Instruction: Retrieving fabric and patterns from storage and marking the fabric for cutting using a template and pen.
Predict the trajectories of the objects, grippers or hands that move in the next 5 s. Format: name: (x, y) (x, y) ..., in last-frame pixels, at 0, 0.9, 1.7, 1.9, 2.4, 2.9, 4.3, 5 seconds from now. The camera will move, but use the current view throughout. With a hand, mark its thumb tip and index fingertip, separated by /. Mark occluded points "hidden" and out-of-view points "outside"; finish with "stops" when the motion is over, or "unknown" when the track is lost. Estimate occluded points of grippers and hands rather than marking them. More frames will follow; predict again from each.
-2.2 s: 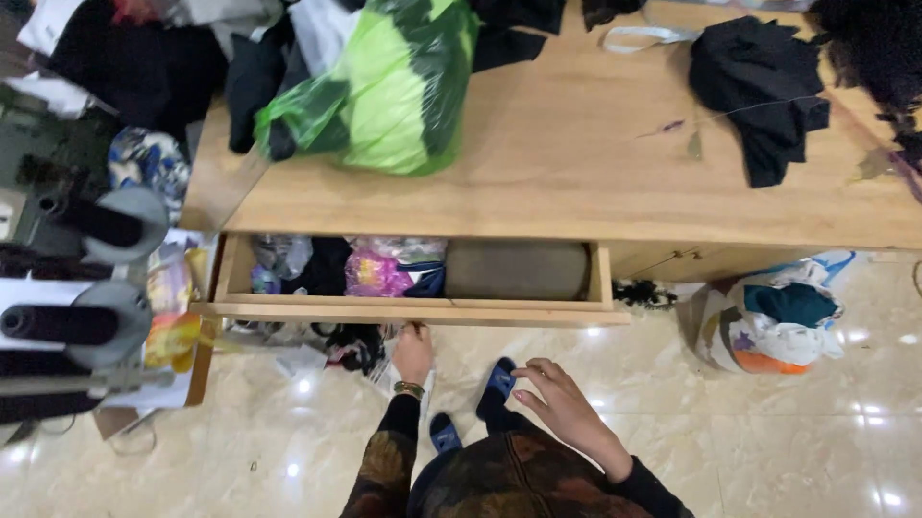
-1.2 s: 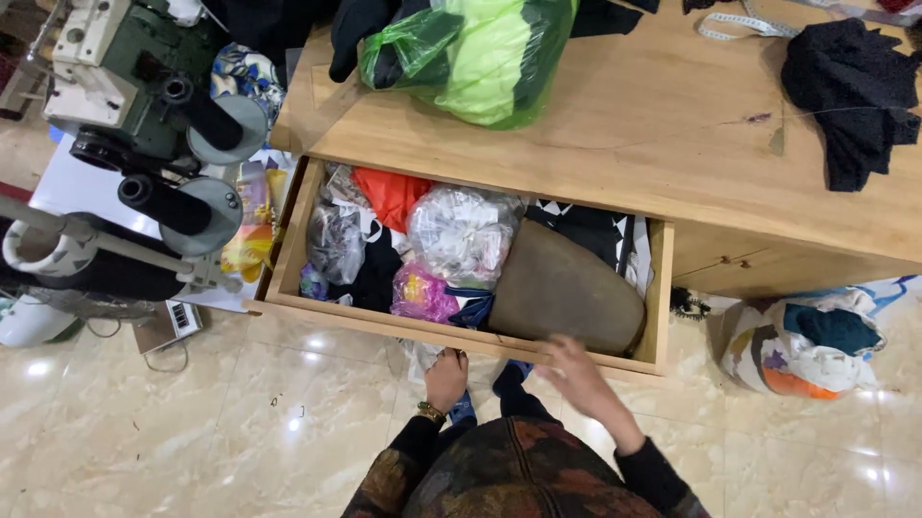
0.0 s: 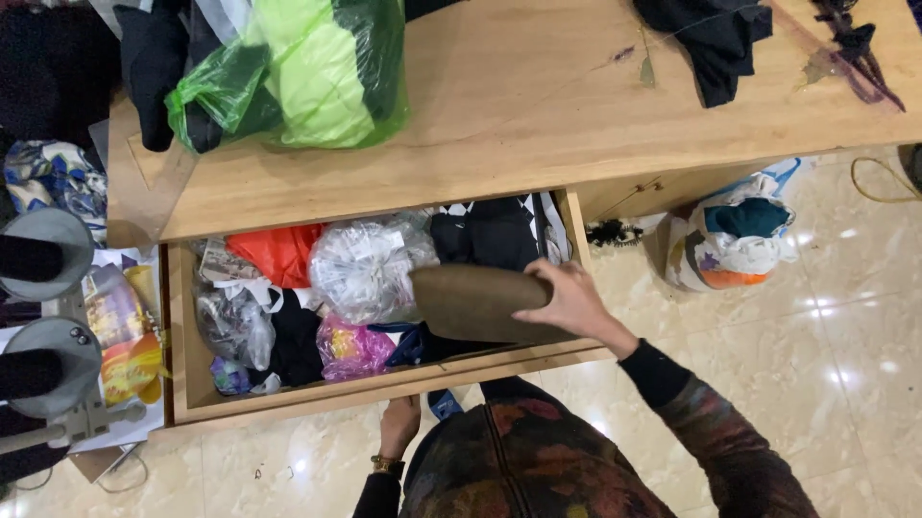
olive-brown pressing pad: (487, 304) (531, 99) stops
white curved pattern strip: hidden hidden hidden (551, 226) (555, 254) (571, 199) (522, 226) (522, 226)
left hand: (416, 388)/(414, 398) (420, 388)/(418, 396) (417, 395)/(415, 401) (416, 393)/(412, 399) (418, 389)/(412, 394) (426, 386)/(417, 391) (431, 415)/(419, 408) (440, 408)/(429, 399)
right hand: (514, 319)/(522, 273) (570, 160)/(567, 157) (552, 296)/(548, 282) (551, 259)/(556, 239) (555, 233)/(565, 232) (567, 211)/(571, 209) (546, 287)/(549, 287) (637, 254)/(628, 245)

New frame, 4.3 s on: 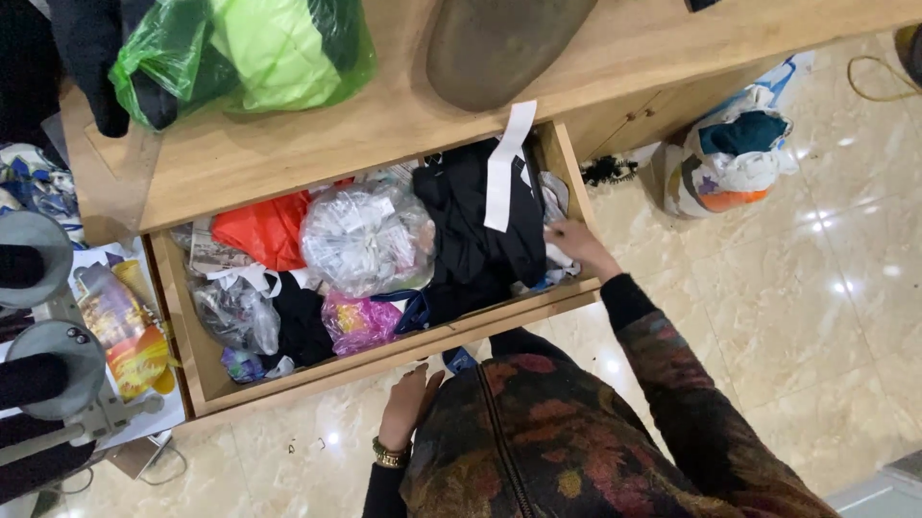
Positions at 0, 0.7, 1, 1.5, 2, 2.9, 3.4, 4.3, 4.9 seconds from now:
wooden drawer: (375, 268) (375, 268) (375, 268) (375, 268) (375, 268) (375, 268) (375, 268) (384, 270) (366, 218)
white curved pattern strip: (503, 163) (503, 163) (503, 163) (506, 175) (524, 195) (472, 222) (526, 251) (462, 159) (462, 159)
cream curved pattern strip: hidden (572, 136) (491, 134) (441, 216) (437, 196) (449, 187) (448, 202) (459, 202) (520, 160)
left hand: (443, 374)/(430, 369) (450, 366)/(438, 359) (481, 287)/(466, 242) (415, 196)/(450, 172) (429, 192)/(438, 185) (434, 197)/(447, 187) (410, 191)/(428, 187) (450, 161)/(450, 148) (511, 120)/(512, 114)
right hand: (543, 232)/(545, 232) (633, 182)/(623, 173) (540, 204)/(536, 203) (530, 147)/(546, 146) (517, 164)/(525, 166) (469, 199)/(486, 188) (528, 223)/(540, 218) (551, 291)/(532, 280) (544, 152)/(531, 154)

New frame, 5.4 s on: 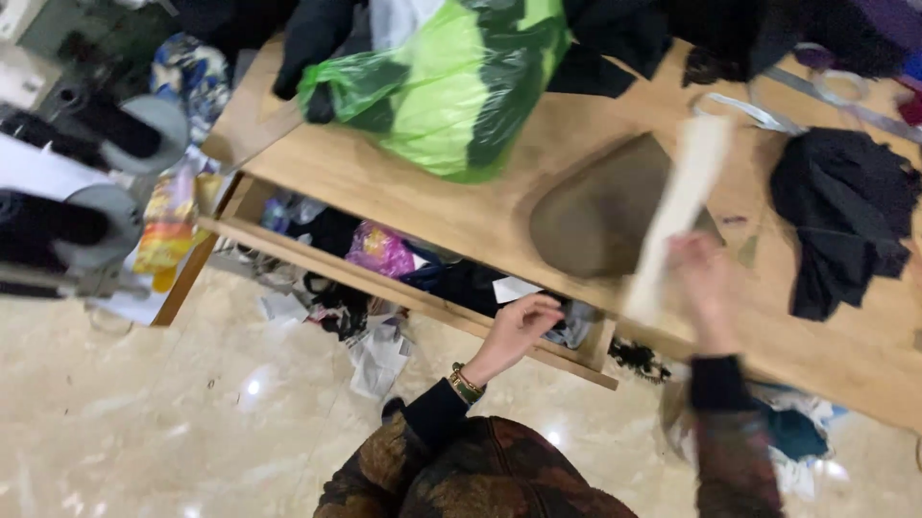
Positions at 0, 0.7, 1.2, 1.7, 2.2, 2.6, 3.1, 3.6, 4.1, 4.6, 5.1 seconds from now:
wooden drawer: (418, 279) (418, 279) (426, 282) (420, 262) (416, 246) hidden hidden hidden hidden hidden hidden
olive-brown pressing pad: (608, 210) (608, 210) (608, 210) (608, 210) (608, 210) (628, 201) (673, 154) (697, 79) stops
cream curved pattern strip: (677, 213) (746, 176) stops
green plastic bag of fabric scraps: (439, 83) (439, 83) (439, 83) (439, 83) (439, 83) (439, 83) (444, 52) (514, 67) (526, 96) (523, 97) (464, 50)
left hand: (556, 318)/(561, 305) (538, 482)/(545, 451) outside/(517, 513) (537, 475)/(545, 454) (579, 329)/(584, 329) (390, 141)/(371, 130) (301, 17)/(302, 43) (393, 8)/(393, 0) (432, 33)/(419, 3) outside outside
right hand: (666, 240)/(667, 243) (449, 310)/(450, 289) (441, 346)/(450, 341) (442, 303)/(458, 297) (466, 256)/(482, 230) (527, 234)/(528, 210) (560, 170)/(569, 161) outside (492, 76)/(481, 37) (494, 100)/(507, 90) (452, 91)/(456, 80)

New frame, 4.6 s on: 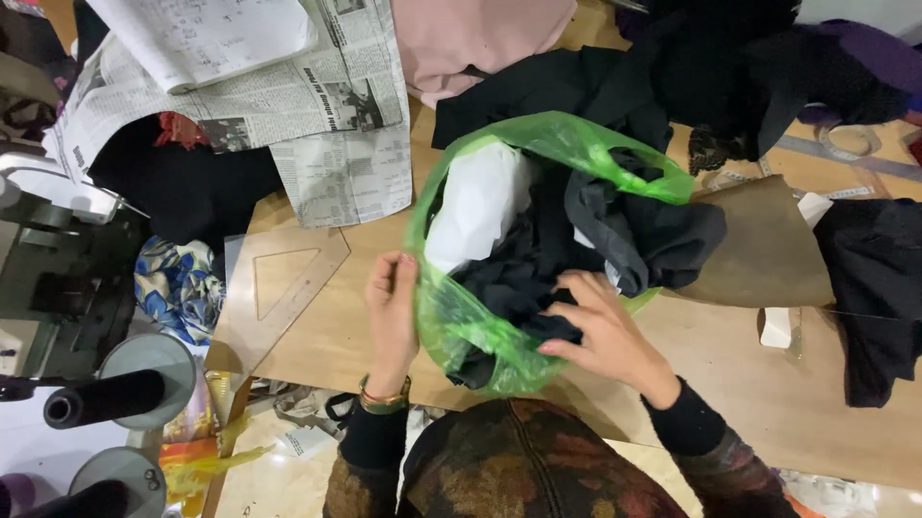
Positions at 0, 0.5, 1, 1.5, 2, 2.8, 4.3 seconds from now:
green plastic bag of fabric scraps: (536, 248) (466, 211) (408, 160) (427, 185) (450, 201) (456, 199) (433, 205)
white fabric sheet: hidden hidden hidden hidden hidden (424, 175) (729, 165)
left hand: (409, 253)/(418, 256) (377, 183)/(387, 186) (346, 174)/(337, 158) (330, 177)/(340, 183) (419, 170)/(385, 151) (453, 237)/(398, 228) (398, 206)/(362, 219)
right hand: (535, 343)/(544, 320) (475, 302)/(474, 280) (374, 193)/(383, 125) (391, 194)/(391, 169) (466, 285)/(432, 236) (406, 129)/(412, 109) (736, 131)/(763, 88)

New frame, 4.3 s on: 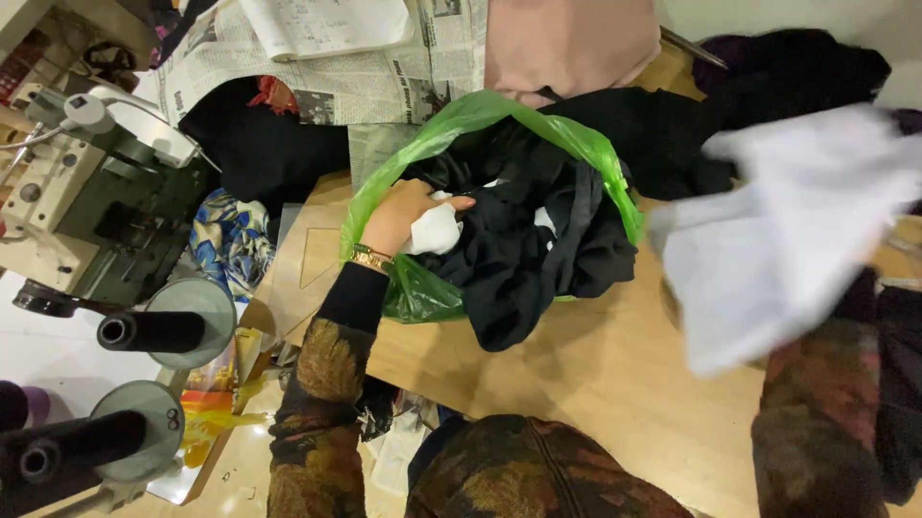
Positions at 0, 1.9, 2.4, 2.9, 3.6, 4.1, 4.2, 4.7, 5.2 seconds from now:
olive-brown pressing pad: (780, 310) (780, 310) (824, 305) (910, 263) (899, 262) stops
green plastic bag of fabric scraps: (490, 213) hidden hidden (342, 221) stops
white fabric sheet: (792, 230) (678, 215) (678, 215) (678, 215) (758, 294) (848, 503) (828, 499) (785, 454) (757, 377)
black fabric piece: (663, 137) (663, 137) (663, 137) (663, 137) (663, 137) (748, 139) (726, 130) (848, 109) outside
black fabric piece with loose thread: (896, 388) (896, 388) (896, 388) outside outside stops
right hand: (811, 197)/(846, 161) (562, 319)/(579, 274) (759, 342)/(806, 311) (864, 302)/(910, 273) (773, 366)/(752, 347) (777, 514)/(770, 497) outside/(774, 510) (783, 497)/(785, 488) (835, 373)/(807, 354)

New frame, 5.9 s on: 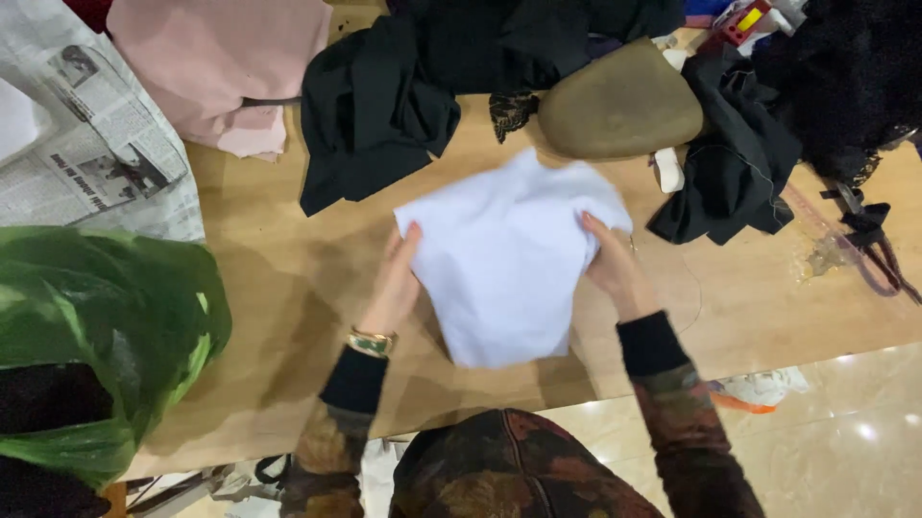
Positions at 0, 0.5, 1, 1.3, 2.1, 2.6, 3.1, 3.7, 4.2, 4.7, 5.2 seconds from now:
white fabric sheet: (507, 259) (486, 253) (471, 274) (490, 268) (424, 107) (383, 225) (393, 228) (411, 271) (439, 254) (445, 252) (448, 249)
left hand: (424, 207)/(410, 211) (376, 301)/(357, 287) (399, 269)/(386, 244) (413, 229)/(408, 213) (334, 208)/(342, 205) (444, 357)/(445, 337) (285, 316)/(280, 311) (245, 440)/(243, 423) (429, 376)/(435, 369) (460, 389)/(463, 373) (443, 384)/(447, 370)
right hand: (583, 195)/(574, 207) (555, 277)/(572, 303) (571, 268)/(575, 264) (605, 262)/(603, 241) (719, 74)/(713, 28) (586, 238)/(597, 228) (523, 280)/(525, 251) (592, 262)/(597, 235) (534, 272)/(523, 252) (484, 352)/(500, 299) (577, 314)/(580, 314)

